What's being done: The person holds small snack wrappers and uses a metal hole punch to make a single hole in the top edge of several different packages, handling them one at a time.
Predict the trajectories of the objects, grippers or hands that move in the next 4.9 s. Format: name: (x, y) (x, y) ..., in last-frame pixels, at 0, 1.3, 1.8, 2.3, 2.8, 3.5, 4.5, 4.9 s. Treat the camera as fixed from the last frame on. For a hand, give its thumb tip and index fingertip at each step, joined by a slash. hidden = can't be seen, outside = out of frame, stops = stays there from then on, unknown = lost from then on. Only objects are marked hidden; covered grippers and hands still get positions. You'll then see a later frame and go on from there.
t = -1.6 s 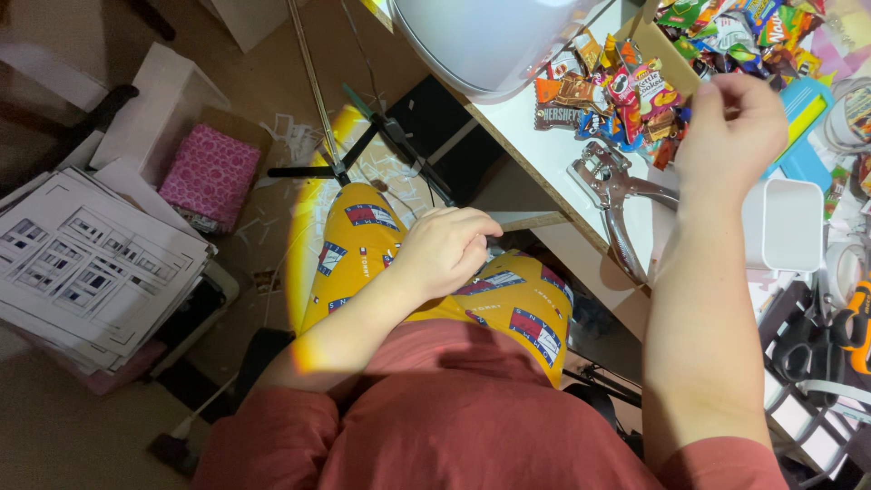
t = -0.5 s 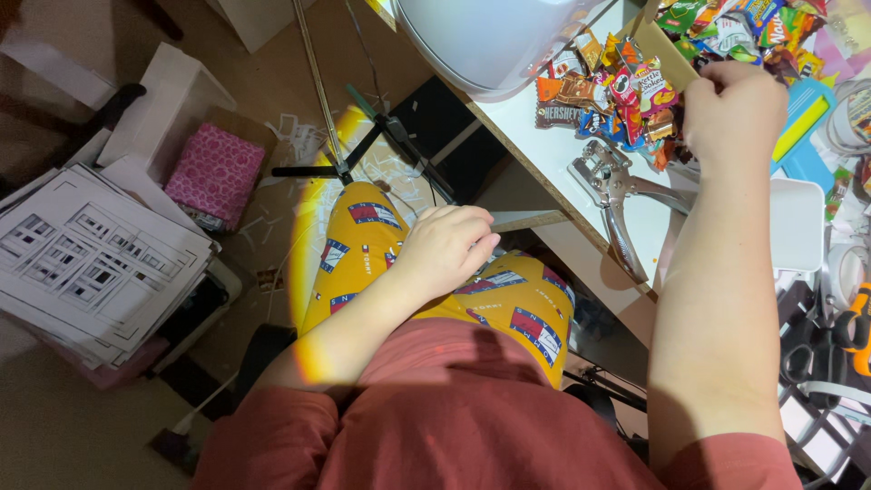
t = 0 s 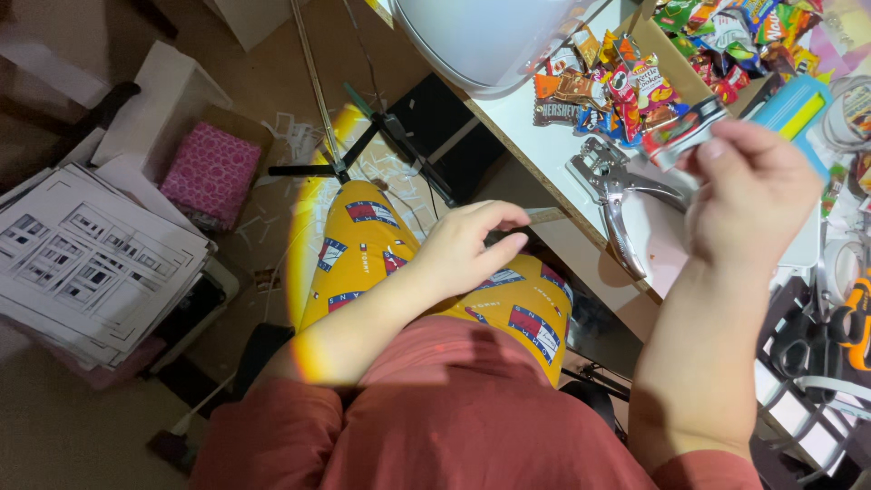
red and black mini Doritos Dinamita packet: (683, 133) (537, 233) (522, 231) (513, 219) (510, 244) (511, 252) (503, 240) (515, 255)
metal hole punch pliers: (612, 185) (612, 185) (636, 204) (564, 289) (541, 329) (517, 322) (529, 332) (534, 328)
left hand: (520, 238)/(524, 225) (531, 244)/(546, 196) (521, 253)/(527, 200) (516, 240)/(507, 182) (496, 254)/(533, 203) (509, 238)/(545, 230) (505, 210)/(536, 210) (520, 231)/(545, 231)
right hand: (709, 142)/(720, 125) (598, 257)/(640, 169) (609, 269)/(670, 189) (607, 391)/(534, 281) (596, 424)/(508, 313) (581, 417)/(495, 321) (591, 419)/(504, 337) (594, 418)/(504, 326)

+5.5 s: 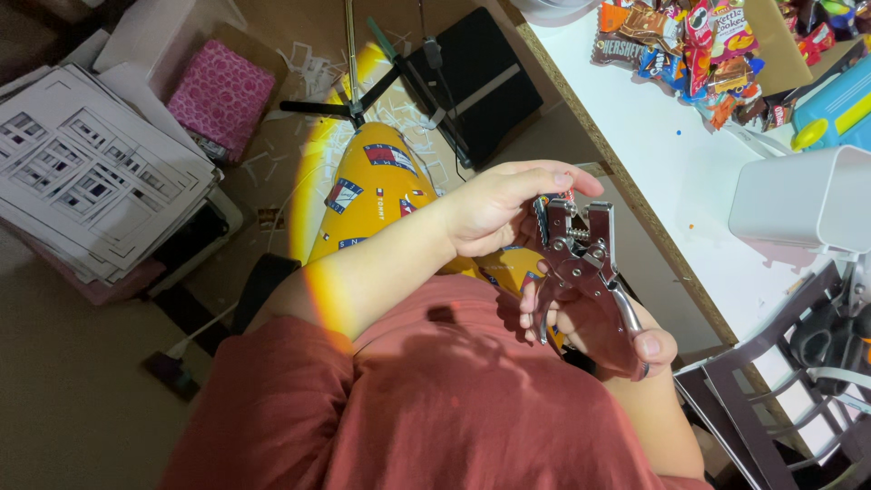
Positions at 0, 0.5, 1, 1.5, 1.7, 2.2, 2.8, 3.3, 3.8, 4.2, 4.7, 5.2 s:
red and black mini Doritos Dinamita packet: (553, 206) (550, 205) (551, 205) (551, 199) (559, 188) (559, 200) (535, 152) (542, 176) (542, 190) (547, 202) (557, 203) (561, 195)
metal hole punch pliers: (578, 265) (578, 267) (579, 271) (577, 264) (584, 255) (564, 258) (665, 240) (682, 161) (693, 143) stops
left hand: (567, 181)/(593, 184) (565, 180)/(589, 183) (565, 180)/(589, 184) (560, 174)/(584, 175) (565, 175)/(593, 171) (559, 179)/(588, 171) (527, 136)/(564, 114) (532, 198)/(559, 122) (530, 215)/(555, 152) (532, 220)/(571, 166) (543, 221)/(583, 166) (550, 216)/(575, 156)
right hand: (641, 354)/(529, 249) (642, 350)/(534, 260) (631, 356)/(537, 268) (617, 360)/(533, 259) (646, 364)/(536, 257) (593, 341)/(548, 247) (672, 321)/(614, 244) (651, 222)/(698, 160) (678, 212)/(727, 166) (806, 207)/(798, 188) (785, 196)/(796, 173) (826, 195)/(830, 192)

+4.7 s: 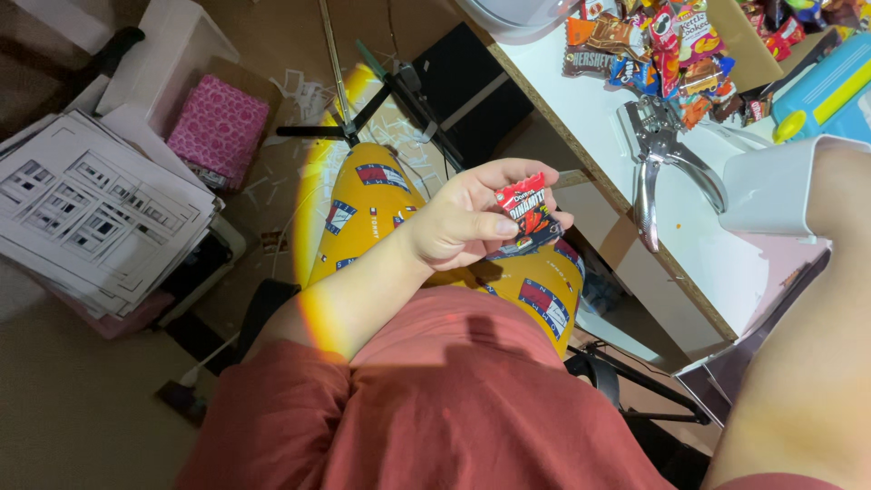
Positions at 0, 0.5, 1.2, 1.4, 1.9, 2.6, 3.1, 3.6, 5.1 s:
red and black mini Doritos Dinamita packet: (527, 215) (533, 206) (543, 214) (549, 220) (549, 223) (548, 223) (564, 226) (563, 218) (551, 242)
left hand: (514, 234)/(550, 178) (523, 228)/(543, 168) (536, 236)/(551, 178) (545, 239)/(554, 183) (541, 236)/(553, 182) (542, 237)/(550, 194) (561, 251)/(563, 200) (561, 248)/(560, 190) (550, 260)/(567, 228)
right hand: (774, 185)/(782, 161) (815, 181)/(818, 178) (598, 237)/(609, 233) (580, 231)/(587, 228) (573, 240)/(572, 238) (571, 241)/(572, 234) (585, 238)/(580, 236) (574, 243)/(554, 231) (562, 259)/(545, 252)

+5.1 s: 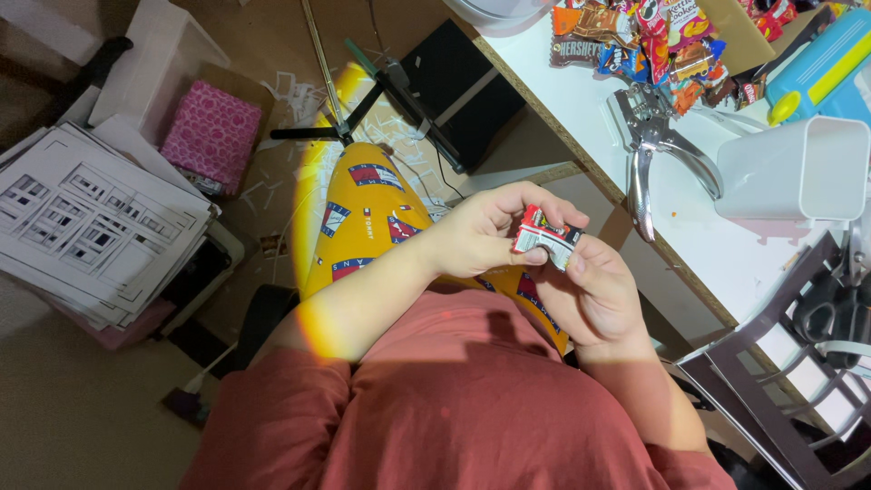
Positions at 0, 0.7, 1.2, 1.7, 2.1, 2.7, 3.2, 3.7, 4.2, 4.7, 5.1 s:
red and black mini Doritos Dinamita packet: (547, 238) (520, 185) (511, 163) (518, 167) (523, 167) (529, 172) (525, 167) (536, 150) (551, 162) (555, 168) (534, 158)
metal hole punch pliers: (649, 136) (649, 136) (622, 231) (545, 267) (544, 267) (541, 262) (544, 262) (547, 251) (539, 238) (538, 236) (528, 228)
left hand: (547, 256)/(563, 223) (520, 199)/(535, 162) (515, 178)/(524, 154) (518, 186)/(539, 147) (522, 190)/(551, 148) (526, 194)/(556, 152) (523, 191)/(554, 150) (551, 252)/(567, 206) (576, 278)/(579, 212) (559, 284)/(567, 213) (555, 271)/(534, 244)
right hand: (559, 256)/(541, 249) (610, 199)/(675, 119) (611, 298)/(597, 212) (602, 349)/(517, 263) (602, 351)/(516, 273) (606, 346)/(513, 268) (598, 349)/(518, 270) (571, 335)/(524, 268) (509, 304)/(511, 238) (508, 290)/(501, 251) (499, 293)/(491, 253)

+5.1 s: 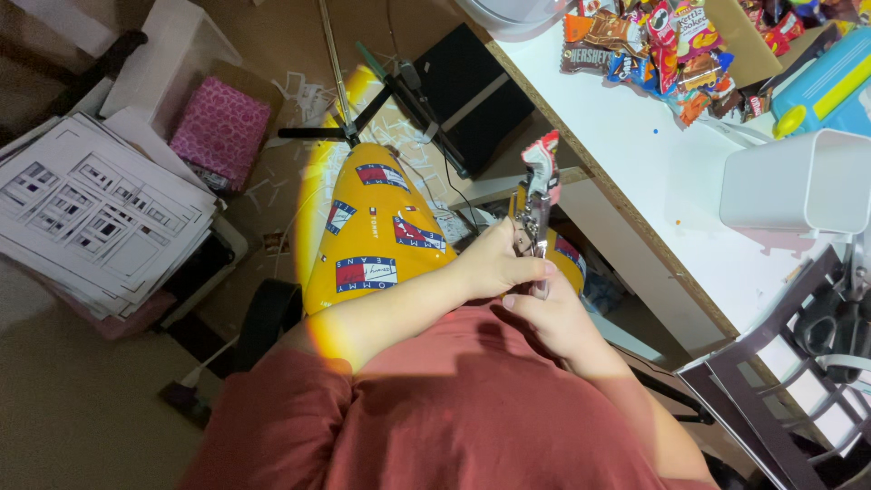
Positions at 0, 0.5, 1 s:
red and black mini Doritos Dinamita packet: (542, 163) (554, 180) (563, 190)
left hand: (559, 275)/(539, 249) (560, 298)/(559, 250) (562, 298)/(569, 254)

